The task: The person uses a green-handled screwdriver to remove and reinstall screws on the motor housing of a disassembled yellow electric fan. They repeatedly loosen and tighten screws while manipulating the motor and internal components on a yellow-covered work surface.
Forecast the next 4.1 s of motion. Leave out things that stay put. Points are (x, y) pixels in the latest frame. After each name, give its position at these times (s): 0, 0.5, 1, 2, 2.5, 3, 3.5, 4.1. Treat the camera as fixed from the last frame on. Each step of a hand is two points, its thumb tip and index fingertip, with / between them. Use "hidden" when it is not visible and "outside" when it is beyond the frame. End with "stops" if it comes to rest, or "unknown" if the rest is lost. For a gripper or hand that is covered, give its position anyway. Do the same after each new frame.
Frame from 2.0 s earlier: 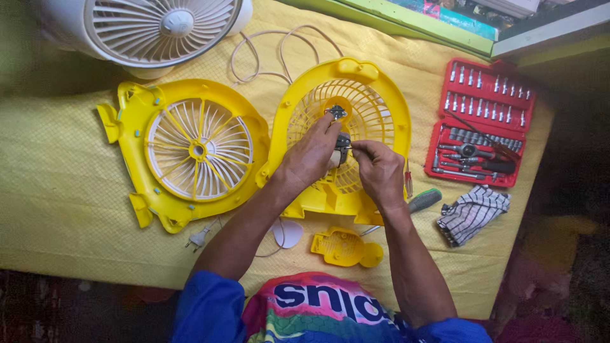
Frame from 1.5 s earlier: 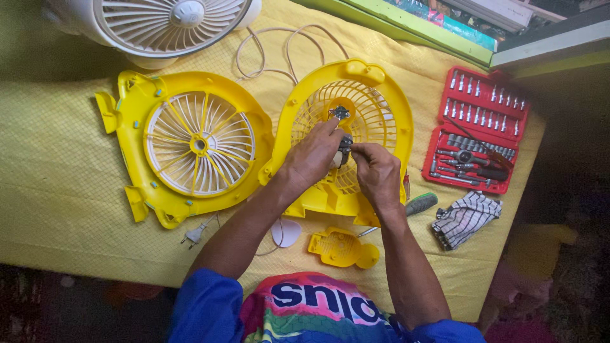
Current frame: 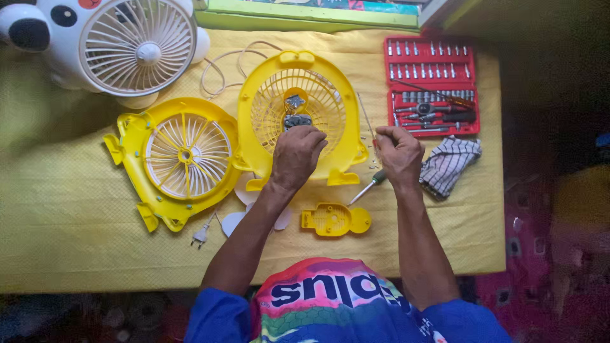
small metal screw: hidden hidden hidden hidden (356, 144) (303, 138) (286, 136) (287, 125)
left hand: (325, 145)/(323, 140) (371, 172)/(369, 166) (375, 156)/(374, 136) (386, 146)/(381, 128) (318, 150)/(320, 140) (269, 139)/(272, 133) (274, 139)/(275, 139) (274, 136)/(274, 137)
right hand: (381, 135)/(380, 129) (395, 154)/(395, 151) (386, 145)/(388, 140) (385, 129)/(387, 126) (366, 144)/(367, 139) (307, 140)/(309, 135) (294, 139)/(292, 136) (292, 125)/(290, 121)

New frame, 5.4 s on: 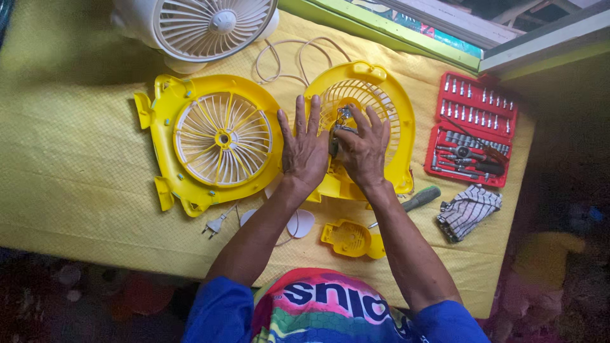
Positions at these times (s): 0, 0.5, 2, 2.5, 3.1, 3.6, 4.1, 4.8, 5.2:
green-handled screwdriver: (418, 200) (418, 200) (424, 201) (475, 204) (423, 132) (410, 133) stops
left hand: (322, 144)/(323, 130) (347, 161)/(351, 154) (411, 215)/(407, 193) (446, 229)/(450, 202) (395, 153)/(403, 129) (390, 148)/(398, 125) stops
right hand: (339, 144)/(337, 136) (421, 165)/(427, 155) (432, 208)/(443, 198) (484, 222)/(521, 191) (418, 154)/(459, 128) (407, 149)/(432, 126) stops

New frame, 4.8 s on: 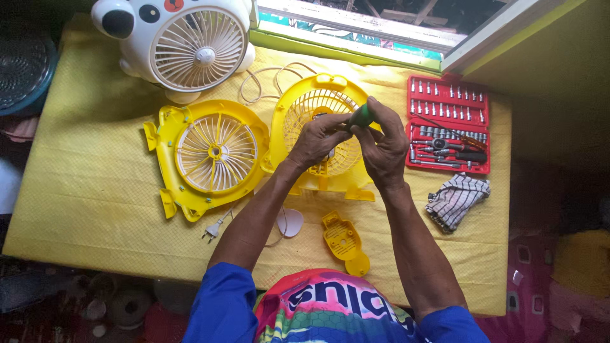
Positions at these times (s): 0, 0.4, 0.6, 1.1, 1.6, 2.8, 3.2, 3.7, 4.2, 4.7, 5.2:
green-handled screwdriver: (360, 117) (359, 119) (360, 117) (360, 118) (354, 118) (353, 120) (352, 122) (353, 123) (351, 129) (353, 121) (358, 125)
left hand: (349, 135)/(353, 116) (349, 135)/(353, 116) (348, 135)/(352, 116) (350, 134)/(353, 115) (351, 136)/(349, 114) (352, 141)/(349, 110) (350, 143)/(347, 102) (351, 143)/(344, 98) (339, 144)/(339, 126) (339, 143)/(340, 125) (342, 142)/(343, 131)
right hand: (354, 128)/(368, 102) (354, 129)/(367, 103) (355, 127)/(370, 102) (355, 128)/(368, 103) (347, 131)/(365, 103) (350, 128)/(360, 106) (352, 127)/(359, 107) (346, 130)/(359, 110) (346, 136)/(349, 108) (337, 126)/(358, 110) (344, 128)/(355, 113)

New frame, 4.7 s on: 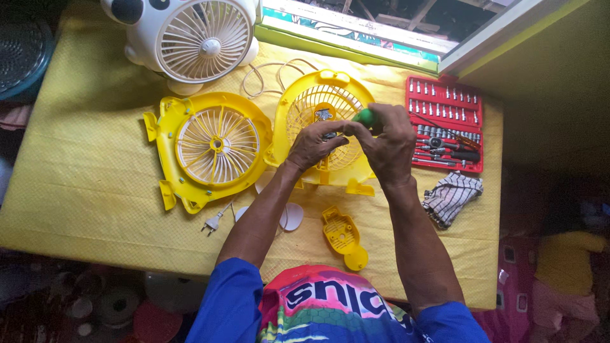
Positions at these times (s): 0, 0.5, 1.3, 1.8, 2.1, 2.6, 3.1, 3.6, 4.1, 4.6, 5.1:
left hand: (346, 141)/(347, 123) (349, 141)/(350, 129) (349, 138)/(349, 130) (347, 139)/(348, 131) (347, 140)/(345, 134) (345, 140)/(344, 132) (344, 140)/(342, 133) stops
right hand: (348, 124)/(369, 108) (354, 127)/(365, 111) (352, 118)/(382, 116) (362, 126)/(374, 105) (350, 114)/(384, 120) (366, 124)/(372, 105) (357, 125)/(376, 102) (353, 118)/(379, 117) (363, 125)/(365, 100) (354, 109)/(383, 116) (362, 124)/(364, 100)

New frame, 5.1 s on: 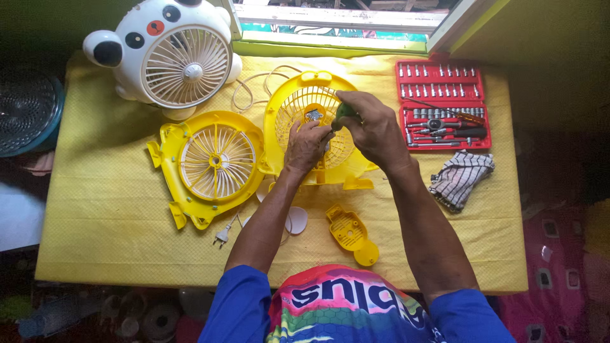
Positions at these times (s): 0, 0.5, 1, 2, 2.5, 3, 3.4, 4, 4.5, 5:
right hand: (342, 117)/(339, 93) (330, 113)/(359, 106) (340, 118)/(347, 97) (341, 113)/(342, 94) (327, 115)/(353, 105) (339, 117)/(345, 99) (329, 120)/(354, 106) (336, 114)/(350, 97) (337, 126)/(342, 91) (330, 123)/(350, 92)

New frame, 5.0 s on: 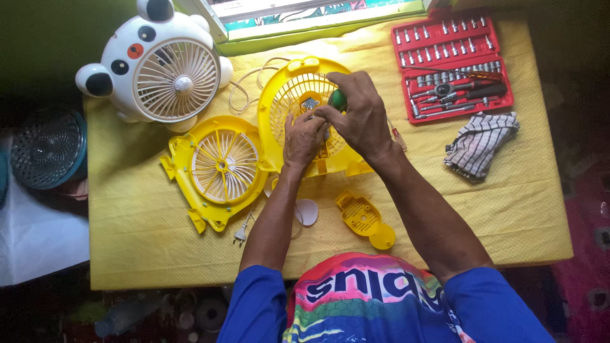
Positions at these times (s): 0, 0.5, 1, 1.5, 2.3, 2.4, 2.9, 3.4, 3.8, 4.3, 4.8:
left hand: (330, 125)/(327, 121) (328, 124)/(325, 123) (329, 125)/(327, 124) (330, 128)/(328, 121) (329, 128)/(327, 127) (330, 131)/(327, 129) (330, 126)/(329, 123) (330, 126)/(329, 121) (319, 121)/(322, 112) (310, 110)/(313, 99) (308, 111)/(311, 99)
right hand: (316, 112)/(330, 76) (321, 109)/(326, 71) (329, 107)/(321, 82) (323, 100)/(340, 86) (324, 105)/(318, 87) (326, 103)/(324, 82) (325, 109)/(326, 76) (334, 102)/(326, 74) (338, 103)/(329, 75) (335, 113)/(328, 78) (327, 117)/(325, 82)

